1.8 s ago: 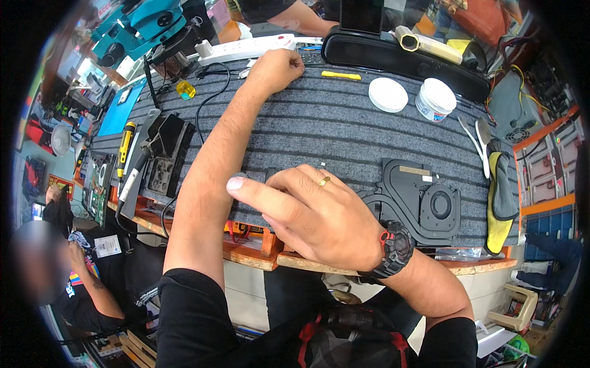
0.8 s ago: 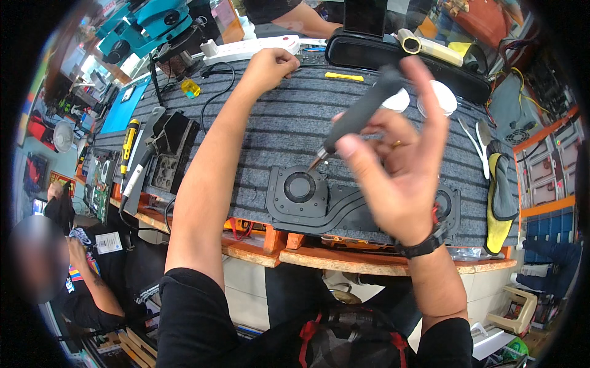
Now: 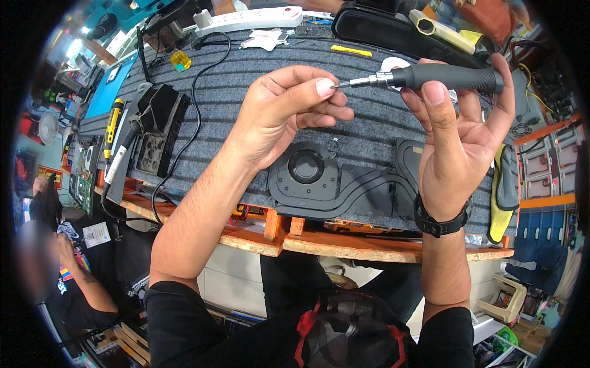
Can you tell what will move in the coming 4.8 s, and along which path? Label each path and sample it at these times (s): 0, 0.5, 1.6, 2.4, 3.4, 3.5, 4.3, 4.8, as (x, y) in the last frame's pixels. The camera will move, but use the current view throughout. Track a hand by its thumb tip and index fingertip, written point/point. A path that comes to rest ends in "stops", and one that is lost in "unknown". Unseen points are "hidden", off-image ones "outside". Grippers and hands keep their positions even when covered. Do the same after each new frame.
dark grey screwdriver: (426, 77) (427, 76) (369, 105) (348, 115) (344, 109) (348, 114) hidden hidden
tiny screw: (336, 86) (337, 77) (329, 157) hidden hidden hidden hidden hidden
left hand: (321, 81)/(331, 81) (319, 72)/(331, 77) (263, 36)/(304, 43) (259, 25)/(305, 36) (320, 141)/(332, 131) (328, 156)/(339, 141) (346, 151)/(338, 140) (318, 139)/(320, 127)
right hand: (435, 88)/(487, 56) (436, 87)/(497, 62) (369, 131)/(402, 53) (353, 123)/(364, 45) (351, 127)/(358, 54) (351, 129)/(367, 59) (398, 227)/(365, 186) (392, 243)/(362, 205)

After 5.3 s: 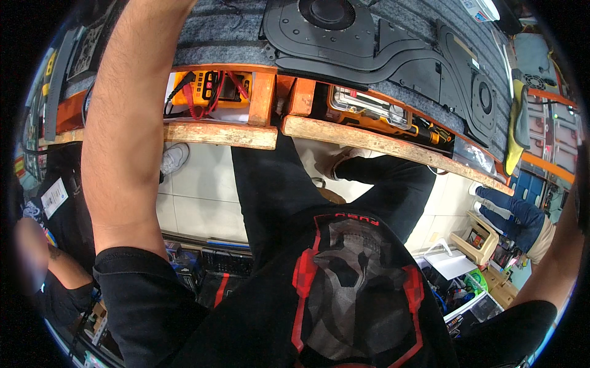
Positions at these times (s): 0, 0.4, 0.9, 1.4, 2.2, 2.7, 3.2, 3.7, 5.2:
dark grey screwdriver: hidden hidden hidden hidden hidden outside (527, 36) (529, 55) hidden
right hand: (470, 140)/(449, 73) (470, 142)/(454, 81) (470, 146)/(457, 89) (468, 140)/(454, 85) (466, 124)/(453, 73) unknown

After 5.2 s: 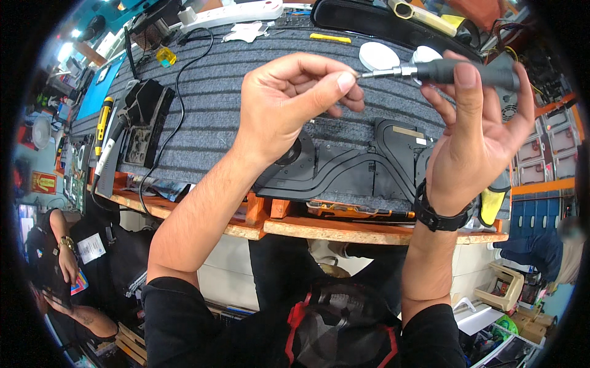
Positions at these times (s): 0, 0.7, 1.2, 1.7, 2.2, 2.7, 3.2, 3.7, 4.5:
dark grey screwdriver: (442, 71) (346, 126) (333, 134) (330, 125) (331, 141) (332, 130) (328, 123) (331, 132) (339, 124)
tiny screw: (358, 75) (305, 170) hidden hidden hidden hidden hidden hidden hidden
left hand: (345, 81)/(350, 76) (247, 20)/(296, 19) (249, 20)/(297, 17) (248, 19)/(294, 20) (281, 25)/(280, 23) (291, 36)/(288, 33) (272, 28)/(266, 28) (259, 24)/(264, 31) (240, 10)/(251, 13)
right hand: (459, 68)/(508, 62) (341, 143)/(381, 62) (329, 155)/(363, 72) (325, 145)/(347, 62) (318, 163)/(337, 92) (326, 158)/(337, 92) (322, 159)/(328, 82) (322, 157)/(351, 82) (333, 145)/(363, 81)

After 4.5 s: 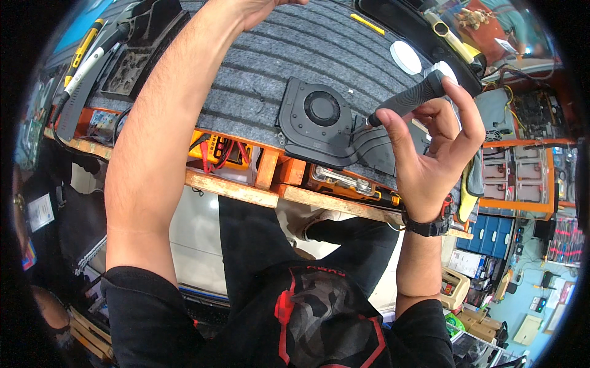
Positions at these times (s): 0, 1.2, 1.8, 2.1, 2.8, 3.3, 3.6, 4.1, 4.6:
dark grey screwdriver: (404, 102) (485, 64) (486, 56) (488, 41) (360, 33) (351, 33) (351, 34) (346, 43) (315, 48)
tiny screw: hidden (398, 14) (394, 9) (392, 4) (312, 80) (307, 81) (309, 80) hidden hidden
left hand: outside outside/(392, 15) outside/(389, 15) outside/(382, 13) outside unknown
right hand: (385, 118)/(443, 78) (492, 76)/(548, 99) (475, 62)/(556, 96) unknown

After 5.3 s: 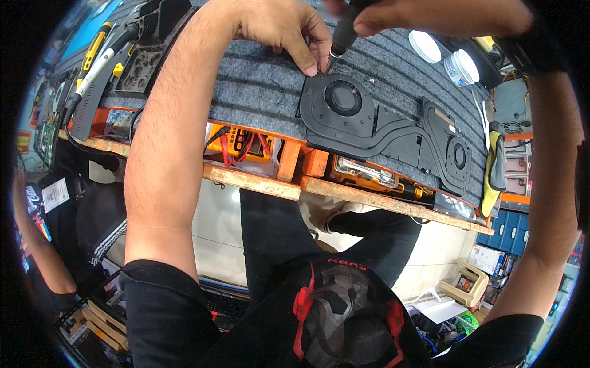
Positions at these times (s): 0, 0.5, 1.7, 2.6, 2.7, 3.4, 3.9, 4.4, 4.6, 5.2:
dark grey screwdriver: (345, 32) (353, 30) (369, 39) (538, 138) (538, 140) (541, 137) (534, 124) (532, 119) (530, 119) (530, 108)
tiny screw: hidden hidden hidden hidden hidden hidden hidden (465, 59) (464, 62) (488, 67)
left hand: (327, 75)/(331, 68) (322, 76)/(326, 69) (335, 76)/(338, 69) outside outside outside outside/(399, 3) (460, 47)/(457, 55) (461, 48)/(458, 56) (484, 59)/(477, 62)
right hand: (356, 2)/(403, 6) (375, 13)/(399, 5) (379, 17)/(410, 14) (554, 149)/(547, 121) (553, 155)/(548, 127) (555, 164)/(551, 135) (549, 150)/(545, 124) (544, 145)/(548, 124) (540, 142)/(545, 121) (544, 127)/(558, 122)

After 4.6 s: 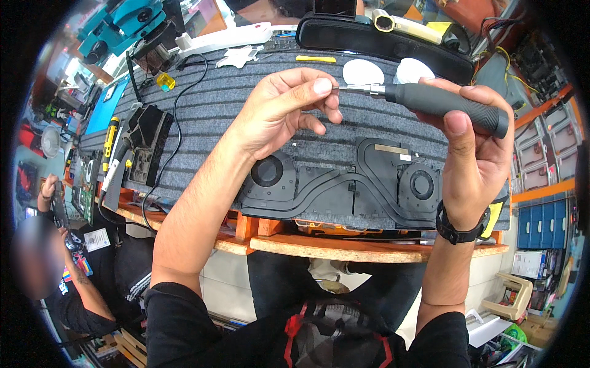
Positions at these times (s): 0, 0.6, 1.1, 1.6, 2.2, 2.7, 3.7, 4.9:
dark grey screwdriver: (429, 100) (443, 80) (422, 53) (482, 120) (448, 141) (445, 141) (434, 140) (444, 140)
tiny screw: (336, 88) (352, 79) (342, 70) (429, 140) (408, 168) (406, 168) hidden hidden
left hand: (319, 80)/(332, 85) (333, 78)/(345, 79) (328, 75)/(341, 73) (260, 49)/(291, 50) (250, 53)/(277, 52) (242, 53)/(271, 51) (241, 50)/(272, 52) (266, 57)/(266, 51)
right hand: (455, 120)/(462, 83) (465, 91)/(496, 66) (427, 64)/(479, 38) (490, 124)/(522, 100) (443, 153)/(484, 107) (441, 152)/(481, 106) (418, 159)/(461, 100) (436, 152)/(473, 103)

